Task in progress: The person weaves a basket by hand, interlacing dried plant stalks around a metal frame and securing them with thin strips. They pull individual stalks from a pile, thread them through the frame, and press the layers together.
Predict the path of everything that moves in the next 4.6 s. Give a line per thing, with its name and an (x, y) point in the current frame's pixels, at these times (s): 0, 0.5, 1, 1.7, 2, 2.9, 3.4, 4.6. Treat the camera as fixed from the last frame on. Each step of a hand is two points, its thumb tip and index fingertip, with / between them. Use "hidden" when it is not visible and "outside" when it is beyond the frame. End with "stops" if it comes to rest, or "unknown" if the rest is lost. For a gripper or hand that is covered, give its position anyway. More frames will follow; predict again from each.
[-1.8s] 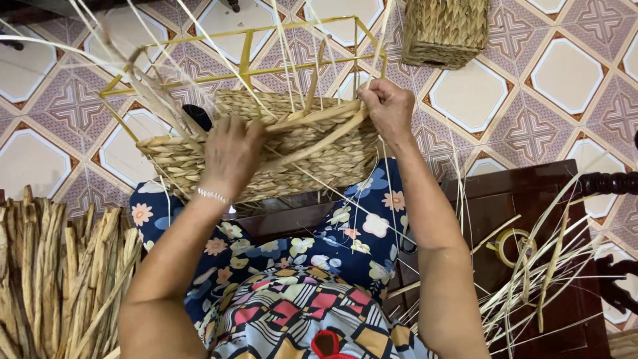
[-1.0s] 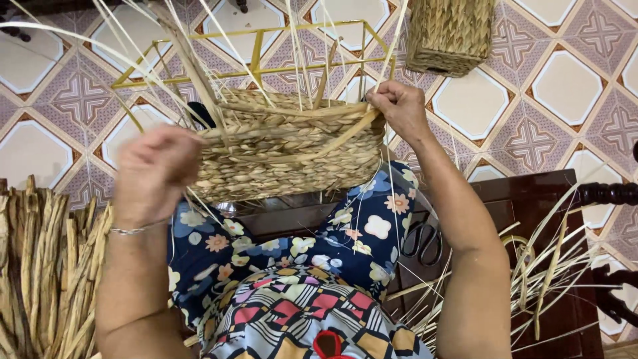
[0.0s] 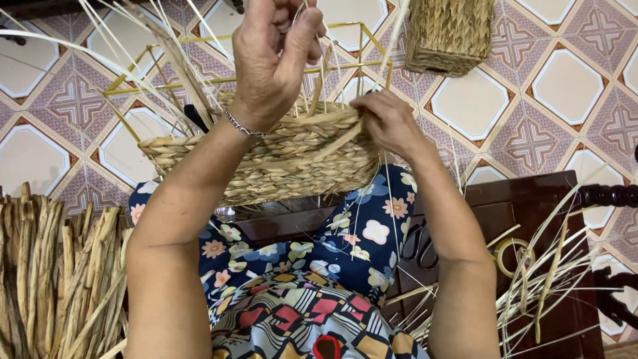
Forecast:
long dried plant stalk: (299, 162) (301, 164) (304, 200) (303, 200) (307, 202) (310, 206) (306, 202) (258, 158)
dried plant stalk: (309, 120) (316, 129) (318, 134) (332, 105) (343, 98) (337, 109) (271, 157) (282, 149)
left hand: (313, 12)/(309, 6) (341, 11)/(344, 11) (329, 32)/(327, 33) (331, 55)/(333, 57) (342, 87)/(347, 80) (333, 111)/(344, 91) (317, 141)/(327, 121) (337, 110)/(337, 112)
right hand: (365, 112)/(354, 105) (361, 132)/(358, 123) (364, 124)/(362, 112) (356, 118)/(356, 112) (354, 114)/(356, 115) (359, 115)/(357, 111) (353, 103)/(357, 103) (357, 112)/(350, 108)

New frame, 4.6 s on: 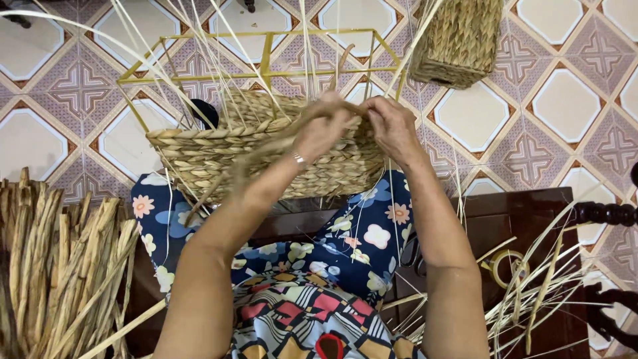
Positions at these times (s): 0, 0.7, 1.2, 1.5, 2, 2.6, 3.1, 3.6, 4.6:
woven basket on yellow metal frame: (267, 132) (268, 131) (270, 130) (273, 130) (278, 131) (279, 130) stops
long dried plant stalk: (264, 153) (251, 146) (241, 144) (239, 148) (309, 136) (302, 166) (277, 138) (246, 81) (268, 128)
dried plant stalk: (289, 145) (311, 170) (261, 156) (193, 104) (221, 143) (232, 161) (234, 163) (242, 168) (310, 192)
left hand: (347, 108)/(348, 110) (308, 133)/(306, 132) (317, 127)/(323, 119) (329, 119)/(332, 112) (339, 137)/(344, 132) (289, 134)/(294, 127) (306, 151)/(311, 134) (336, 114)/(325, 106) (281, 126)/(284, 118)
right hand: (369, 112)/(362, 108) (362, 104)/(361, 105) (359, 111)/(349, 103) (360, 113)/(355, 108) (352, 114)/(350, 109) (352, 106)/(352, 109) (337, 105)/(340, 104) (346, 126)/(343, 121) (334, 121)/(334, 113)

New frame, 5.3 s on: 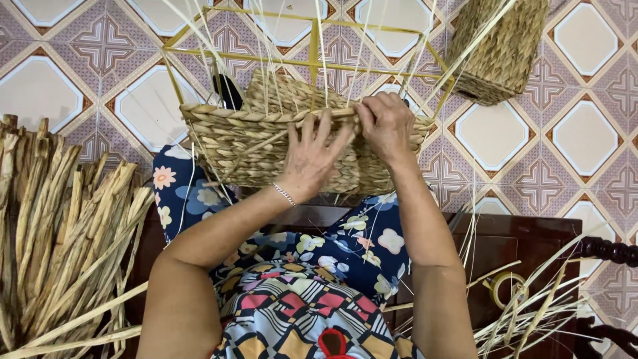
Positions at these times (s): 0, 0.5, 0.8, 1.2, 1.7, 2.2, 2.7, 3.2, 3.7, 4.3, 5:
long dried plant stalk: (274, 140) (280, 123) (250, 131) (255, 138) (301, 151) (257, 157) (254, 144) (301, 58) (287, 101) (252, 113) (243, 115)
dried plant stalk: (334, 145) (278, 102) (252, 63) (345, 41) (235, 116) (281, 145) (265, 162) (242, 163) (271, 176) (315, 142) (306, 107)
left hand: (334, 169)/(344, 125) (269, 100)/(272, 92) (314, 138)/(319, 130) (340, 112)/(350, 103) (340, 141)/(345, 127) (319, 139)/(315, 137) (320, 164)/(311, 138) (338, 119)/(334, 109) (327, 133)/(331, 134) (295, 123)/(301, 118) (281, 109)/(289, 107)
right hand: (357, 105)/(363, 104) (358, 127)/(347, 110) (352, 113)/(350, 102) (360, 115)/(359, 106) (347, 115)/(344, 108) (348, 105)/(350, 109) (347, 100)/(342, 97) (350, 113)/(346, 102) (338, 108)/(337, 107) (337, 99)/(345, 93) (333, 112)/(328, 107)

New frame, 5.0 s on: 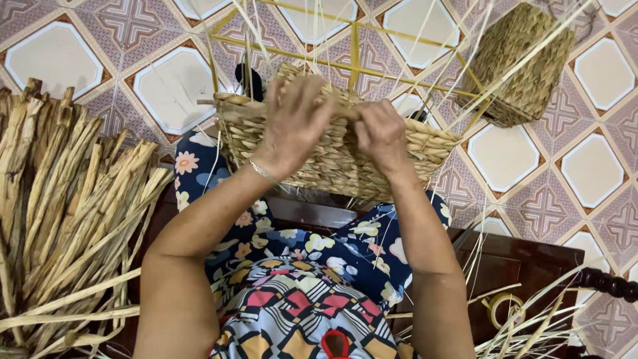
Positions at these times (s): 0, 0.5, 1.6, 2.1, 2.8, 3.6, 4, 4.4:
long dried plant stalk: (269, 108) (314, 122) (303, 165) (318, 164) (302, 171) (307, 139) (298, 131) (303, 131)
dried plant stalk: (334, 108) (370, 44) (432, 60) (414, 83) (391, 95) (319, 117) (301, 116) (276, 116)
left hand: (310, 107)/(319, 106) (338, 108)/(344, 104) (335, 97)/(344, 80) (338, 108)/(341, 105) (349, 113)/(344, 103) (302, 117)/(291, 106) (271, 98)/(279, 104) (248, 114)/(245, 111)
right hand: (358, 117)/(355, 111) (362, 97)/(379, 89) (362, 109)/(370, 80) (361, 104)/(367, 104) (360, 110)/(359, 103) (358, 109)/(360, 103) (353, 104)/(364, 96) (348, 127)/(341, 102)

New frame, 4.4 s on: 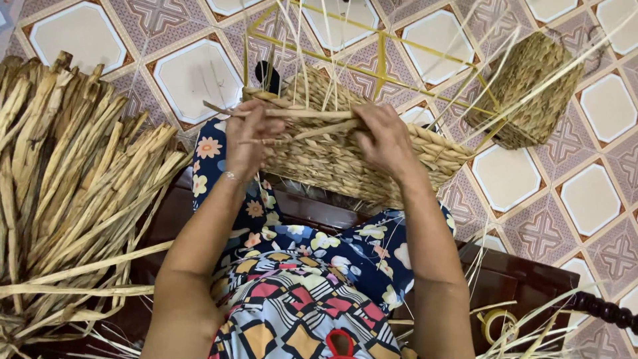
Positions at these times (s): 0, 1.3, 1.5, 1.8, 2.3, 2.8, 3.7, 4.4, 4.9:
woven basket on yellow metal frame: (357, 125) (361, 123) (366, 120) (360, 128) (360, 125) (370, 121) (369, 111) (373, 118) (373, 116)
long dried plant stalk: (314, 132) (319, 143) (323, 140) (322, 150) (321, 153) (323, 153) (329, 129) (362, 80) (298, 109)
dried plant stalk: (289, 114) (327, 104) (333, 101) (325, 103) (326, 108) hidden hidden hidden hidden
thick dried plant stalk: hidden hidden hidden hidden hidden (256, 109) (243, 108) (241, 130) (222, 201)
left hand: (261, 108)/(258, 105) (326, 100)/(323, 94) (322, 97)/(323, 90) (269, 97)/(267, 89) (137, 131)/(132, 126) (338, 112)/(332, 108) (346, 129)/(358, 117) (362, 88)/(364, 94) (343, 125)/(341, 92)
right hand: (359, 132)/(355, 107) (362, 104)/(361, 101) (368, 101)/(366, 100) (372, 103)/(371, 102) (369, 105)/(368, 105) (373, 114)/(375, 113) (369, 97)/(366, 88) (373, 112)/(370, 104) (359, 111)/(356, 108)

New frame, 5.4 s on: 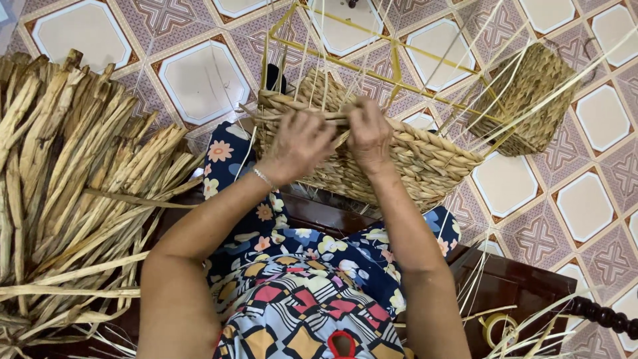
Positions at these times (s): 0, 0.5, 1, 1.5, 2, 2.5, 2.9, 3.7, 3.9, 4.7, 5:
long dried plant stalk: (294, 118) (314, 124) (333, 130) (315, 139) (318, 136) (328, 115) (339, 82) (285, 104) (312, 113) hidden hidden
thick dried plant stalk: (204, 204) (262, 63) (312, 54) (252, 80) (214, 104) (213, 118) (216, 122) (280, 177) (284, 177) (216, 97) (276, 53)
left hand: (331, 145)/(331, 127) (332, 113)/(332, 107) (329, 96)/(332, 104) (325, 123)/(322, 99) (311, 118)/(303, 106) (315, 111)/(318, 104) (324, 108)/(326, 101) (293, 106)/(303, 86) (302, 108)/(300, 105) (288, 110)/(292, 100) (313, 105)/(315, 100)
right hand: (355, 105)/(357, 102) (350, 122)/(350, 108) (360, 119)/(360, 114) (347, 118)/(344, 111) (342, 99)/(357, 96) (333, 126)/(330, 106) (346, 115)/(342, 114) (333, 121)/(332, 110) (333, 109)/(335, 111) (333, 114)/(328, 102) (335, 112)/(333, 107)

